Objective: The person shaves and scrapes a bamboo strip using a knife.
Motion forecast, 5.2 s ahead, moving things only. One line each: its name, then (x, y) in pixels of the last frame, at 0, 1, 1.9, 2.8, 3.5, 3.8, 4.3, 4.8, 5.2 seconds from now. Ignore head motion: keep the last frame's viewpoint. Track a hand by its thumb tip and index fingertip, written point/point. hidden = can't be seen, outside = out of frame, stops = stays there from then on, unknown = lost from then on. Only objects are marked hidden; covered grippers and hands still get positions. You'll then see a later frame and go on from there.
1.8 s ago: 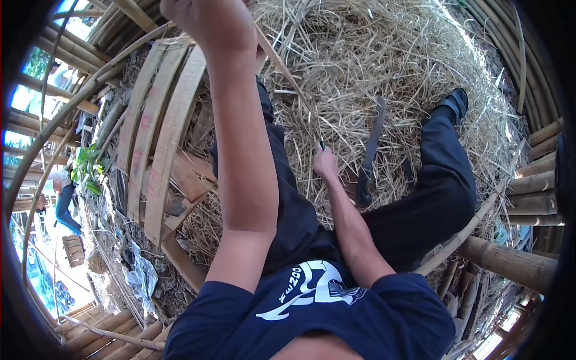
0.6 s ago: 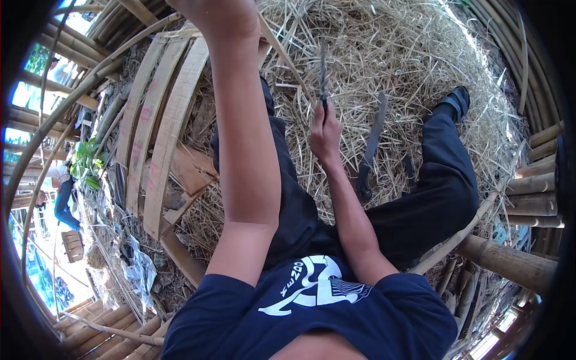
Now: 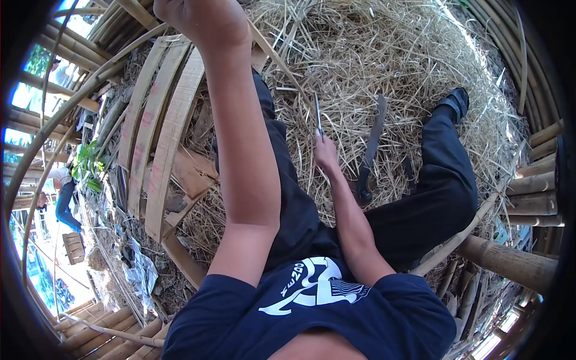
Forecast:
black-handled knife with shiny blade: (318, 117) (312, 116) (341, 109) (359, 105) (369, 76) (354, 50) (410, 57) (463, 40) (453, 4)
long thin bamboo strip: (266, 47) (190, 89) (182, 125) (185, 125) (154, 96) (143, 91) (175, 87) (186, 59) (272, 72)
right hand: (319, 132)/(315, 143) (315, 128)/(316, 136) (336, 116)/(339, 123) (356, 115)/(346, 127) (339, 89)/(329, 91) (332, 76)/(323, 93) (390, 57)/(375, 66) (438, 21)/(431, 25) outside/(421, 0)

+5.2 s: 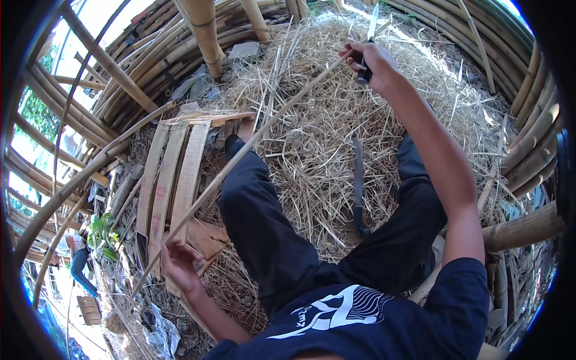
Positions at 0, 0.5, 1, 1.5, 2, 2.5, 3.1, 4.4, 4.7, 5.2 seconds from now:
black-handled knife with shiny blade: (371, 38) (345, 63) (321, 93) (320, 109) (319, 122) (328, 133) (346, 95) (343, 99) (342, 98) (319, 130)
long thin bamboo strip: (248, 147) (290, 177) (312, 168) (303, 177) (303, 184) (308, 193) (314, 185) (315, 186) (312, 180) (310, 179)
left hand: (154, 248)/(177, 243) (194, 205)/(205, 202) (312, 155)/(323, 157) (303, 171)/(313, 172) (307, 180)/(316, 176) (313, 186)/(322, 183) (317, 182)/(326, 179) (322, 185)/(317, 172) (328, 151)/(313, 140) (313, 145)/(310, 154)
right hand: (353, 43)/(346, 49) (326, 77)/(322, 89) (318, 102)/(321, 125) (335, 122)/(347, 126) (334, 130)/(348, 133) (348, 131)/(354, 129) (363, 107)/(371, 113) (329, 107)/(339, 119) (326, 105)/(338, 117) (334, 135)/(347, 135)

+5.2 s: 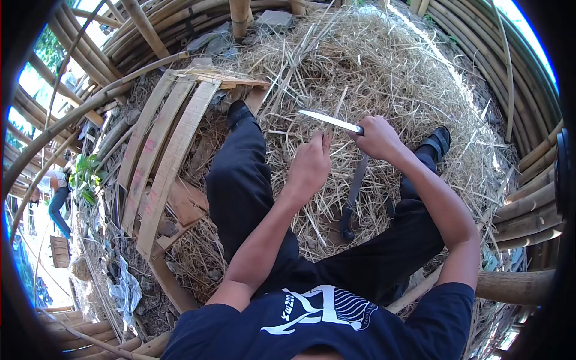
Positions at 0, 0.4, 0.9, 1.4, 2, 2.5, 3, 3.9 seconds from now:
black-handled knife with shiny blade: (337, 122) (330, 123) (338, 130) (352, 113) (347, 113) (336, 120) (331, 121) (342, 105)
long thin bamboo strip: (314, 173) (311, 177) (312, 187) (308, 188) (316, 179) (310, 177) (306, 179) (297, 187)
left hand: (328, 138)/(321, 146) (325, 141)/(321, 145) (326, 150)/(322, 154) (323, 152)/(319, 159) (336, 140)/(339, 140) (336, 129)/(339, 132) (332, 130)/(338, 131) (324, 134)/(330, 135)
right hand: (351, 133)/(364, 137) (348, 135)/(359, 138) (360, 134)/(365, 133) (378, 118)/(383, 117) (366, 125)/(374, 128) (358, 135)/(367, 136) (352, 138)/(363, 138) (364, 113)/(369, 114)

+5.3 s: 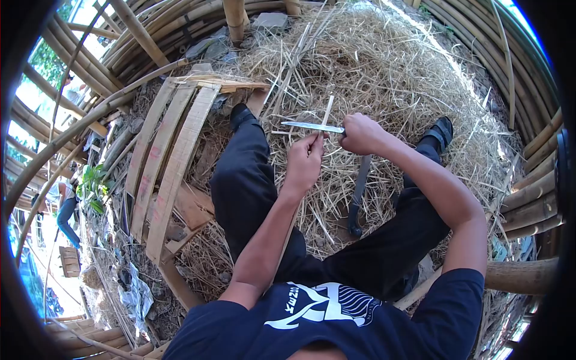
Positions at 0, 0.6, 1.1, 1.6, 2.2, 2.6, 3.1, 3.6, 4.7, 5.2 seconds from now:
black-handled knife with shiny blade: (320, 127) (403, 77) (355, 99) (334, 107) (351, 117) (411, 93) (330, 131) (344, 103) (330, 136) (379, 91)
long thin bamboo strip: (305, 184) (291, 189) (311, 184) (309, 183) (311, 189) (310, 186) (309, 180) (306, 187) (308, 190) (307, 181)
left hand: (321, 138)/(329, 139) (312, 147)/(319, 144) (334, 145)/(332, 137) (324, 146)/(325, 155) (326, 151)/(325, 156) (324, 152)/(327, 158) (323, 144)/(330, 143) (321, 150)/(329, 151) (323, 152)/(323, 150) (319, 147)/(321, 142)
right hand: (347, 137)/(354, 138) (406, 96)/(411, 99) (335, 102)/(346, 115) (343, 117)/(362, 127) (371, 121)/(375, 121) (403, 95)/(410, 103) (350, 140)/(361, 141) (371, 115)/(378, 117) (352, 138)/(358, 136) (387, 106)/(394, 112)

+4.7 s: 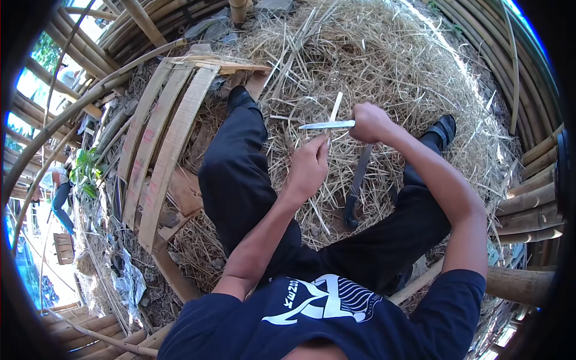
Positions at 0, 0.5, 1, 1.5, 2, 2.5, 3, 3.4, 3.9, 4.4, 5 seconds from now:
black-handled knife with shiny blade: (333, 124) (386, 82) (334, 116) (402, 81) (334, 115) (388, 80) (334, 115) (343, 112) (394, 75) (325, 114) (331, 115)
long thin bamboo strip: (309, 180) (307, 171) (313, 172) (311, 170) (313, 169) (312, 167) (314, 171) (311, 177) (301, 170) (304, 170) (311, 171)
left hand: (326, 142)/(326, 139) (322, 136)/(324, 131) (329, 141)/(328, 128) (326, 140)/(330, 135) (330, 136)/(334, 128) (327, 135)/(333, 128) (330, 139)/(327, 124) (330, 138)/(329, 129) (315, 135)/(319, 129) (321, 136)/(331, 132) (327, 141)/(324, 129)
right hand: (356, 128)/(362, 127) (394, 99)/(401, 105) (356, 128)/(366, 130) (403, 96)/(411, 103) (356, 128)/(364, 130) (400, 96)/(406, 100) (354, 130)/(367, 131) (368, 115)/(373, 112) (402, 94)/(408, 100) (354, 123)/(361, 123) (358, 126)/(367, 128)

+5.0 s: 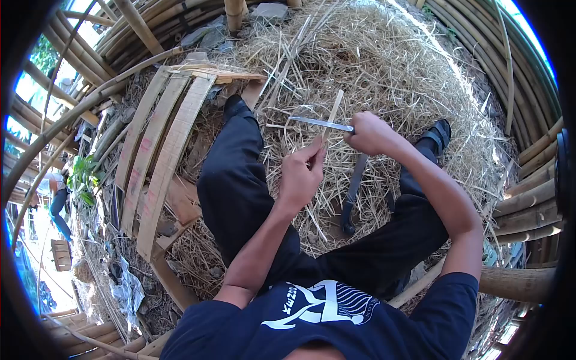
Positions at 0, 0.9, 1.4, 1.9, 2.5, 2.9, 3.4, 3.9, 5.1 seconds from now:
black-handled knife with shiny blade: (327, 124) (347, 104) (412, 74) (377, 90) (396, 77) (322, 120) (317, 129) (309, 137) (373, 87)
long thin bamboo strip: (307, 180) (306, 182) (332, 180) (325, 163) (331, 167) (301, 153) (308, 142) (308, 152) (305, 159)
left hand: (322, 150)/(319, 138) (327, 149)/(329, 141) (298, 234)/(305, 235) (305, 203)/(312, 202) (305, 211)/(311, 219) (306, 156)/(313, 165) (315, 144)/(322, 145) (313, 153)/(311, 158) (300, 168)/(308, 170)
right hand: (353, 134)/(362, 136) (327, 112)/(337, 126) (385, 66)/(386, 84) (351, 91)/(356, 110) (377, 76)/(387, 98) (343, 137)/(357, 143) (341, 147)/(354, 144) (337, 148)/(346, 148) (384, 108)/(389, 113)

